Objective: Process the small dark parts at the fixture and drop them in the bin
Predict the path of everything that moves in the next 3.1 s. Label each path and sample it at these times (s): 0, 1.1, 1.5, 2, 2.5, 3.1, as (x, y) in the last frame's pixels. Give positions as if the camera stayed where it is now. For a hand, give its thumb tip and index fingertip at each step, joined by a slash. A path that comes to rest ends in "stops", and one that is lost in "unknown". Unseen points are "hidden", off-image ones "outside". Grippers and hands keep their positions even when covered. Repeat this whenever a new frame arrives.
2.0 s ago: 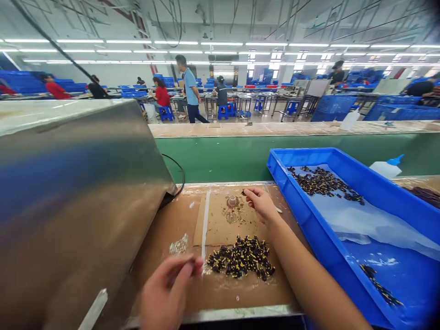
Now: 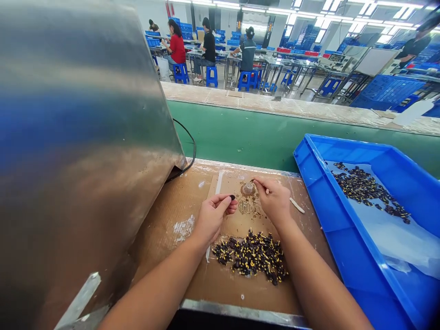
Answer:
small dark plastic cap: (232, 197) (239, 205) (239, 209) (235, 207) (237, 210) (240, 213)
small black and yellow part: (252, 181) (252, 211) (252, 213) (246, 212) (241, 214) (243, 216)
left hand: (235, 198)/(233, 198) (242, 207)/(239, 206) (240, 209)/(238, 209) (236, 210)/(234, 207) (238, 212)/(237, 210) (242, 215)/(239, 211)
right hand: (261, 183)/(255, 178) (256, 209)/(252, 211) (257, 212)/(254, 209) (247, 219)/(246, 209) (244, 221)/(243, 214) (246, 221)/(243, 215)

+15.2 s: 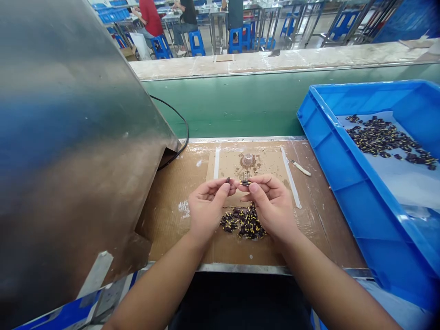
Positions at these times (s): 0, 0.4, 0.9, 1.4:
small black and yellow part: (245, 183) (236, 186) stops
right hand: (249, 186)/(249, 183) (241, 193)/(240, 187) (240, 192)/(237, 184) (241, 192)/(237, 185)

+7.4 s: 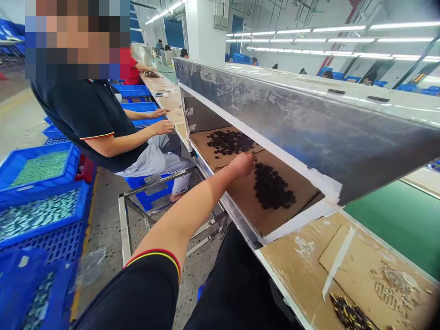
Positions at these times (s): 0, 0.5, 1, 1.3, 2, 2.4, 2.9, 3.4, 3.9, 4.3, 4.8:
small dark plastic cap: hidden hidden hidden (408, 297) (375, 269) (374, 269) (373, 268) (374, 269) (373, 260) (377, 265) (395, 279)
small black and yellow part: hidden hidden outside (434, 284) (419, 278) outside (434, 287) (427, 285) outside outside (408, 297)

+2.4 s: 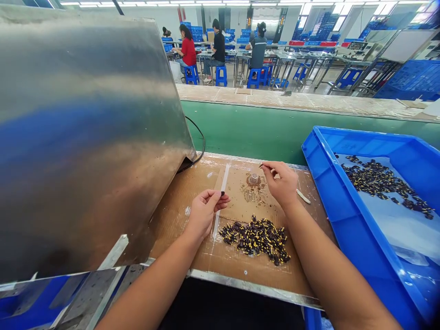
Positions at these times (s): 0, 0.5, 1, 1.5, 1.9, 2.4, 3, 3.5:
small dark plastic cap: (223, 193) (222, 194) (222, 194) (216, 190) (217, 192) (222, 196) (227, 201) (231, 201)
small black and yellow part: (261, 166) (259, 173) (258, 174) (263, 169) (250, 194) (231, 202) (230, 203) (234, 204)
left hand: (224, 191)/(222, 195) (223, 192)/(222, 195) (222, 192)/(221, 195) (216, 190)/(217, 193) (217, 192)/(217, 193) (222, 198)/(220, 199) (227, 202)/(225, 201) (231, 206)/(231, 204)
right hand: (266, 167)/(262, 165) (263, 173)/(258, 171) (262, 174)/(258, 172) (281, 167)/(275, 165) (254, 193)/(255, 190) (232, 208)/(231, 200) (233, 210)/(230, 202) (239, 209)/(233, 205)

